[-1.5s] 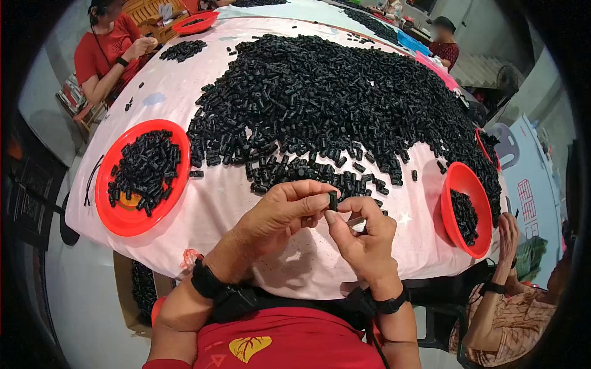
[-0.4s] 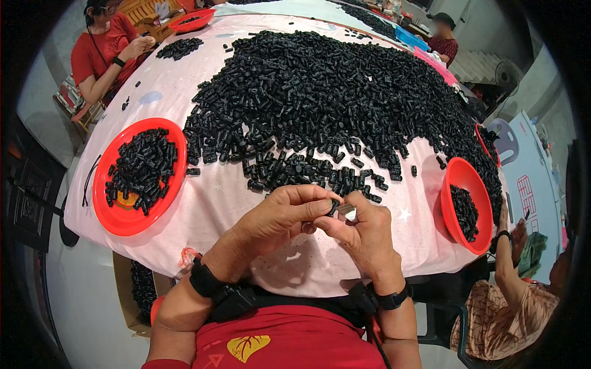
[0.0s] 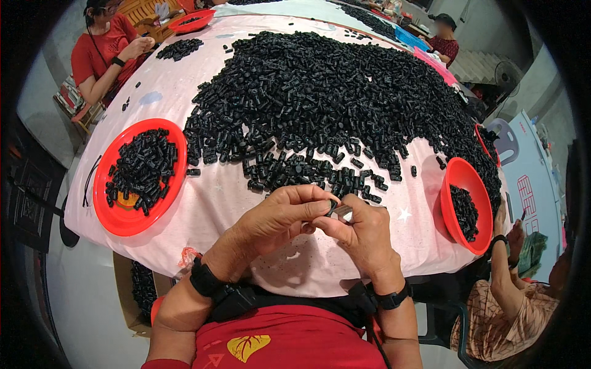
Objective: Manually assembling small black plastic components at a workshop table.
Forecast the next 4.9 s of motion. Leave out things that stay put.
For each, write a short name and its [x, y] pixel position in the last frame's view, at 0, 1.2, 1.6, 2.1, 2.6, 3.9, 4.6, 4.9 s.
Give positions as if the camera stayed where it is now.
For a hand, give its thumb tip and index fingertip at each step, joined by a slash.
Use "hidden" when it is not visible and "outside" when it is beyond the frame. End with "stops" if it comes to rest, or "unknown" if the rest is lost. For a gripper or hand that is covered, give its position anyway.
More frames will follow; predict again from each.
small metal trimming blade: [344, 212] [344, 214] [342, 215] [353, 216] [362, 216] [366, 209] [334, 203] [355, 210]
small black plastic component: hidden hidden hidden hidden hidden hidden [323, 189] [332, 198]
left hand: [324, 205]/[334, 200] [324, 204]/[332, 202] [322, 205]/[331, 204] [323, 200]/[329, 200] [324, 202]/[329, 205] [320, 199]/[326, 204] [161, 129]/[173, 123] [307, 179]/[314, 188]
right hand: [315, 225]/[341, 217] [315, 224]/[342, 220] [312, 228]/[337, 219] [318, 223]/[335, 210] [328, 212]/[333, 197] [342, 197]/[338, 193] [323, 201]/[331, 186] [331, 209]/[330, 189]

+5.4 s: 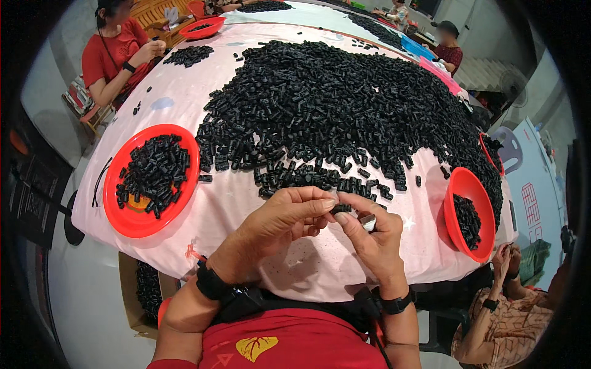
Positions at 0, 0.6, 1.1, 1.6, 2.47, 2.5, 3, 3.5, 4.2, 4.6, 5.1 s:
small metal trimming blade: [368, 222] [374, 222] [371, 221] [358, 220] [354, 220] [354, 220] [352, 219] [352, 221] [363, 226] [364, 222] [356, 226]
left hand: [329, 201]/[333, 203] [335, 206]/[335, 202] [339, 211]/[343, 209] [333, 211]/[341, 211] [334, 213]/[340, 210] [334, 213]/[339, 210] [334, 213]/[339, 210] [334, 214]/[341, 212] [330, 210]/[334, 211] [327, 198]/[338, 198] [329, 203]/[343, 200]
right hand: [340, 219]/[343, 196] [349, 210]/[349, 193] [345, 214]/[343, 197] [325, 231]/[349, 221] [325, 231]/[350, 221] [325, 231]/[350, 221] [325, 230]/[349, 225] [325, 232]/[350, 227] [338, 225]/[349, 197] [339, 214]/[347, 206] [330, 225]/[344, 220]

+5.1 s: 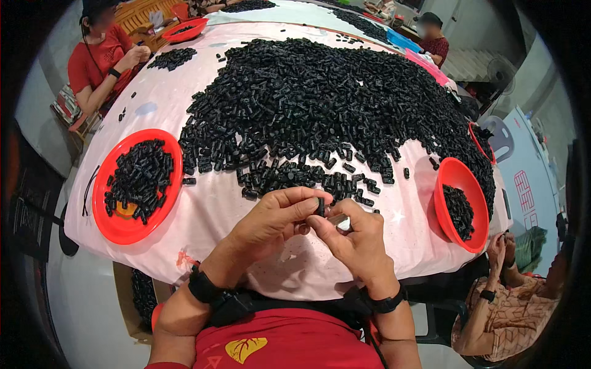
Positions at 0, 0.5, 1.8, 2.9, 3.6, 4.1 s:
small metal trimming blade: [342, 222] [338, 217] [343, 220] [348, 221] [352, 220] [355, 215]
left hand: [312, 200]/[327, 196] [317, 208]/[332, 201] [311, 206]/[321, 199] [315, 212]/[323, 205] [315, 211]/[323, 206] [314, 206]/[327, 199]
right hand: [315, 222]/[330, 216] [311, 230]/[330, 221] [314, 223]/[321, 207] [322, 222]/[323, 209] [325, 220]/[326, 207] [328, 215]/[339, 214]

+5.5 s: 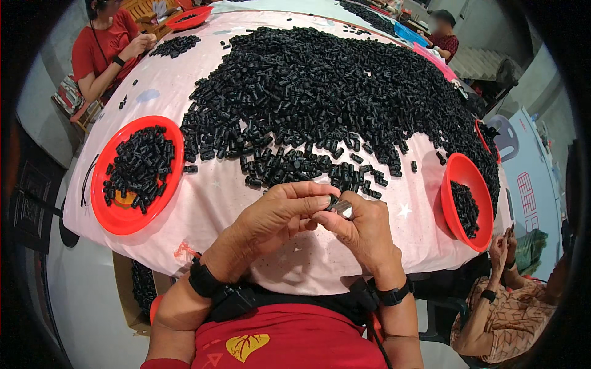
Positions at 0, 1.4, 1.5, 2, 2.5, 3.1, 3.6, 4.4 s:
small metal trimming blade: [344, 208] [355, 208] [356, 208] [366, 206] [367, 209] [367, 207] [378, 196] [363, 198]
left hand: [324, 200]/[334, 193] [322, 193]/[328, 188] [321, 193]/[326, 190] [327, 200]/[329, 198] [324, 193]/[330, 198] [326, 196]/[334, 201] [124, 142]/[130, 128] [296, 163]/[296, 156]
right hand: [315, 220]/[337, 213] [321, 211]/[333, 202] [328, 207]/[336, 195] [342, 196]/[339, 192] [335, 202]/[334, 190] [341, 196]/[336, 189] [355, 183]/[349, 176] [342, 189]/[338, 185]

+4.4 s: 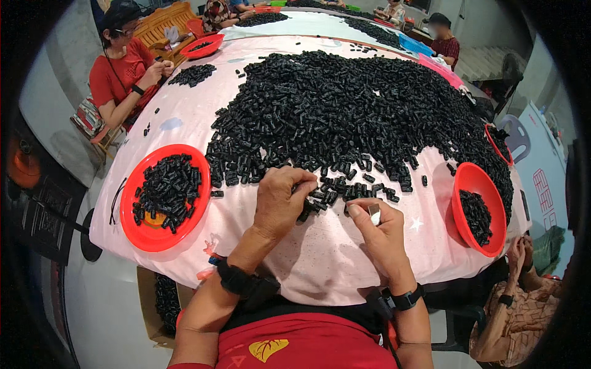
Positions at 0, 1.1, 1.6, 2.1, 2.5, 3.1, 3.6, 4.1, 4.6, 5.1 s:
small metal trimming blade: [374, 215] [376, 224] [375, 224] [379, 223] [366, 224] [374, 224] [379, 223] [378, 224] [368, 226] [365, 226]
small black plastic component: [348, 209] [350, 213] [346, 215] [348, 220] stops
left hand: [312, 186]/[312, 179] [339, 211]/[343, 209] [337, 212]/[339, 210] [342, 218]/[349, 213] stops
right hand: [354, 208]/[351, 204] [349, 220]/[351, 203] [351, 218]/[350, 204] [349, 230]/[361, 226] [336, 238]/[354, 227] [339, 229]/[355, 218] [350, 225]/[351, 208] [352, 223]/[349, 206] [335, 238]/[355, 230] [334, 237]/[358, 230]

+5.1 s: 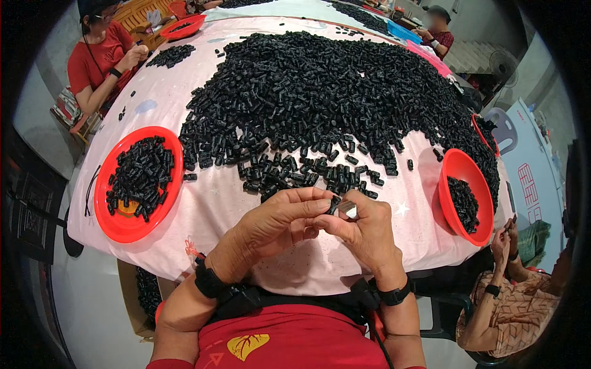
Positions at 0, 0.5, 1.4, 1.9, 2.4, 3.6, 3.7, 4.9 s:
right hand: [315, 222]/[341, 214] [314, 222]/[340, 215] [314, 221]/[337, 213] [314, 219]/[336, 211] [325, 216]/[331, 195] [315, 220]/[335, 211] [315, 220]/[335, 211] [313, 222]/[330, 211]

